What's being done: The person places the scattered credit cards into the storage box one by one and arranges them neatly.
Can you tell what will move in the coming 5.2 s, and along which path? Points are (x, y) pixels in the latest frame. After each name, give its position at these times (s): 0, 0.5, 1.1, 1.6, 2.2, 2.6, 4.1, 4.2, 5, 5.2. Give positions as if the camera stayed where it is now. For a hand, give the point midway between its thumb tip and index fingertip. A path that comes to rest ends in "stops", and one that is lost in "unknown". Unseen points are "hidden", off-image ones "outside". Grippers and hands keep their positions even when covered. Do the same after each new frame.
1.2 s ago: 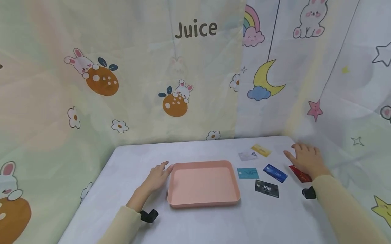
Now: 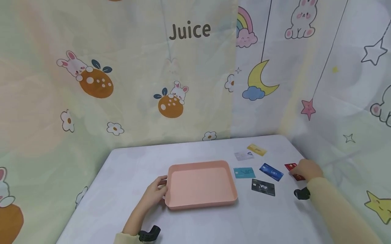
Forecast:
red VIP card: (296, 171) (293, 170) (288, 163) (283, 158) (268, 154) (258, 154) (227, 163) (226, 164) (218, 167) (215, 170)
right hand: (300, 174) (301, 175) (302, 168) (298, 159) (283, 154) (272, 153) (240, 161) (239, 162) (231, 165) (228, 167)

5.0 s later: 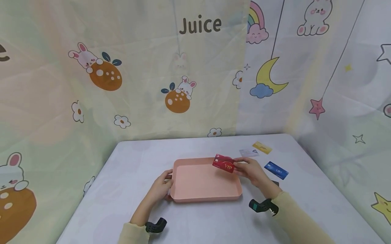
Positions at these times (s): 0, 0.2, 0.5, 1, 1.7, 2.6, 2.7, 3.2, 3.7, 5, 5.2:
red VIP card: (224, 163) (222, 166) (220, 166) (219, 167) (212, 170) (203, 175) (201, 176) (195, 179) (190, 182) (189, 191) (188, 191)
right hand: (237, 162) (234, 164) (233, 165) (231, 166) (224, 168) (214, 172) (212, 173) (206, 176) (200, 178) (197, 183) (197, 185)

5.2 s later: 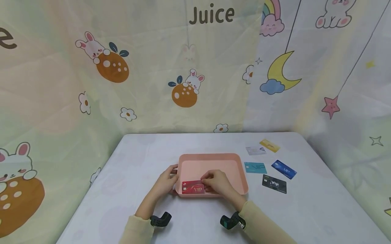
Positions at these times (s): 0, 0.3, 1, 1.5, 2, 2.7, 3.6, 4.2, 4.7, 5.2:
right hand: (202, 182) (202, 183) (201, 183) (201, 183) (203, 181) (213, 179) (236, 171) (248, 174) (259, 176) (269, 179)

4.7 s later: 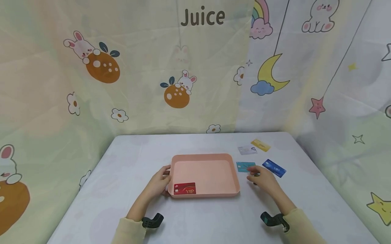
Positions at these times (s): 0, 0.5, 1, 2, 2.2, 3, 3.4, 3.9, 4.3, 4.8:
black VIP card: (258, 179) (258, 179) (265, 182) (264, 181) (264, 183) (261, 174) (259, 173) (256, 170) (255, 168) (248, 166)
right hand: (250, 175) (260, 178) (267, 182) (268, 183) (268, 184) (270, 173) (271, 171) (268, 168) (268, 166) (262, 164)

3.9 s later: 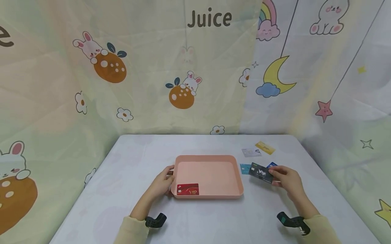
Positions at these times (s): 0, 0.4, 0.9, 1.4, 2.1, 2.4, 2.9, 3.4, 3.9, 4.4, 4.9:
black VIP card: (261, 173) (261, 171) (254, 169) (247, 167) (238, 168) (234, 169) (226, 168) (220, 169) (216, 169) (210, 170) (203, 170)
right hand: (272, 171) (273, 169) (266, 166) (259, 164) (248, 164) (244, 165) (236, 164) (230, 164) (225, 166) (219, 166) (212, 165)

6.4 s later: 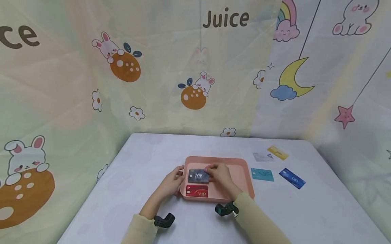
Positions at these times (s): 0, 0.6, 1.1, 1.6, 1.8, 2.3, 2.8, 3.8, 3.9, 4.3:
right hand: (207, 170) (205, 171) (206, 173) (206, 174) (205, 174) (206, 175) (206, 174) (212, 171) (214, 171) (222, 166)

